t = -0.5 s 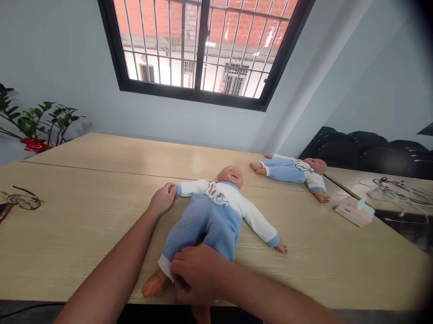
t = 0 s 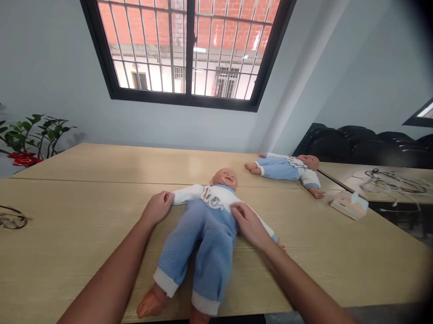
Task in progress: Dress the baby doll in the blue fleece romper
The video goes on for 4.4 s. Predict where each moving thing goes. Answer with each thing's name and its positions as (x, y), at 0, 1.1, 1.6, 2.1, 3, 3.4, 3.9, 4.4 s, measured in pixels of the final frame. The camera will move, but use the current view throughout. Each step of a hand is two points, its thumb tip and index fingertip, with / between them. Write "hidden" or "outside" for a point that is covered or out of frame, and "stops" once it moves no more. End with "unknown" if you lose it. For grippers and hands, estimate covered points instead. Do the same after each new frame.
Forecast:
baby doll in white top: (211, 212) (222, 214) stops
blue fleece romper: (203, 236) (208, 242) stops
left hand: (174, 194)/(173, 198) (222, 209)/(224, 207) (217, 198)/(221, 194) (224, 200)/(221, 199) (221, 197)/(223, 197) (220, 194)/(223, 195) stops
right hand: (233, 207)/(230, 206) (238, 216)/(237, 219) (232, 208)/(231, 205) (237, 218)/(239, 217) (268, 221)/(272, 214) (235, 188)/(235, 174) (230, 201)/(226, 200) (232, 195)/(230, 203)

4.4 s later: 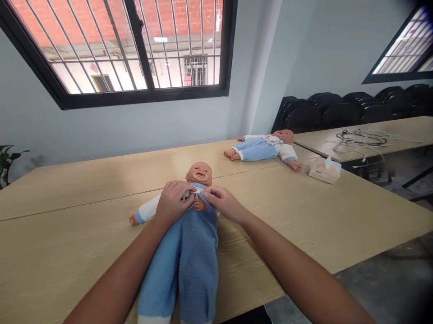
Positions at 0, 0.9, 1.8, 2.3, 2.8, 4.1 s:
blue fleece romper: (185, 248) (187, 250) (188, 254) (190, 247) (186, 233) (188, 238)
left hand: (192, 192)/(195, 191) (207, 214)/(207, 205) (200, 207)/(191, 196) (197, 205)/(184, 194) (173, 178)/(163, 175) (197, 191)/(182, 185)
right hand: (202, 191)/(203, 199) (210, 187)/(208, 195) (228, 190)/(231, 198) (220, 186)/(221, 192) (219, 185)/(216, 189) (212, 197)/(210, 208)

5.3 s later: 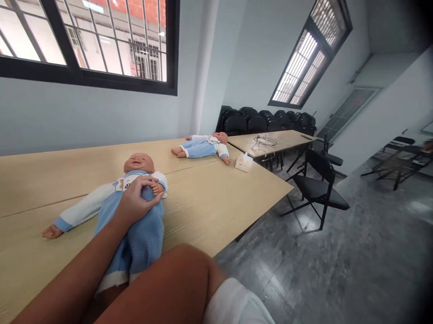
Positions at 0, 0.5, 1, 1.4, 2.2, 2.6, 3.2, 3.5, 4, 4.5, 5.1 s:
baby doll in white top: (132, 202) (131, 200) (130, 199) (131, 196) (132, 195) (137, 195) (135, 198) (135, 198) (133, 199) (131, 199) (127, 199)
blue fleece romper: hidden hidden (127, 225) (130, 219) (132, 216) (132, 216) (133, 222) (130, 223) (130, 223) (128, 224) (126, 220)
left hand: (161, 193)/(153, 185) (160, 195)/(153, 186) (146, 176)/(133, 171) (142, 175)/(130, 170) (174, 216)/(181, 208) (104, 259)/(101, 257) (100, 289)/(103, 286) (106, 291)/(106, 284) (100, 303)/(109, 298) (119, 304)/(127, 273) (141, 282)/(152, 245)

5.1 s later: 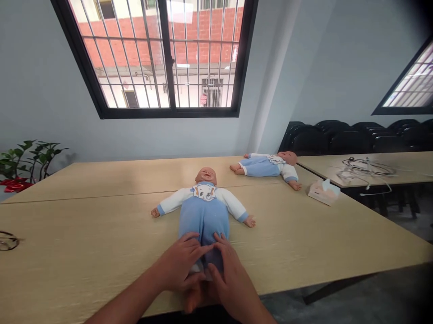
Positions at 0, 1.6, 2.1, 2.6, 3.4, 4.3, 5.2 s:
baby doll in white top: (204, 203) (130, 168) (94, 166) (90, 170) stops
blue fleece romper: (204, 219) (135, 171) (101, 167) (99, 172) stops
baby doll in white top: (269, 165) (269, 165) (269, 165) (269, 165) hidden (228, 174) (205, 200)
blue fleece romper: (260, 167) (260, 167) (260, 167) (260, 167) hidden (219, 187) (205, 220)
left hand: (204, 278)/(215, 249) (162, 172)/(161, 173) (126, 165)/(128, 168) (172, 179)/(175, 179) (196, 207)/(199, 210) (184, 187)/(185, 183) (194, 257)/(200, 259)

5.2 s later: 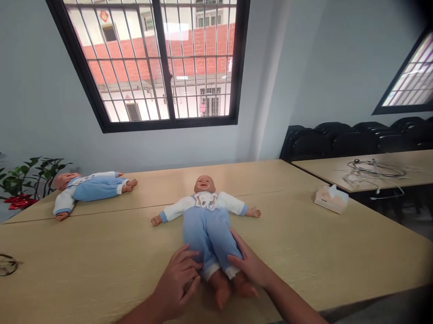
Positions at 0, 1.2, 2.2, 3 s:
baby doll in white top: (206, 213) (207, 216) (215, 208) (213, 211)
blue fleece romper: (208, 231) (212, 237) (217, 224) (213, 230)
right hand: (226, 255)/(225, 225) (186, 194)/(187, 199) (200, 195)/(198, 199) (200, 198)/(197, 198)

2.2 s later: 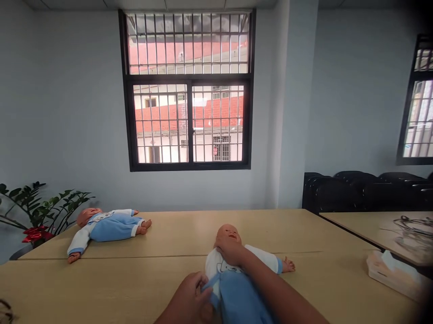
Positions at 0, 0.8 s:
blue fleece romper: (238, 297) (233, 306)
left hand: (210, 287)/(205, 290) (221, 310)/(219, 307)

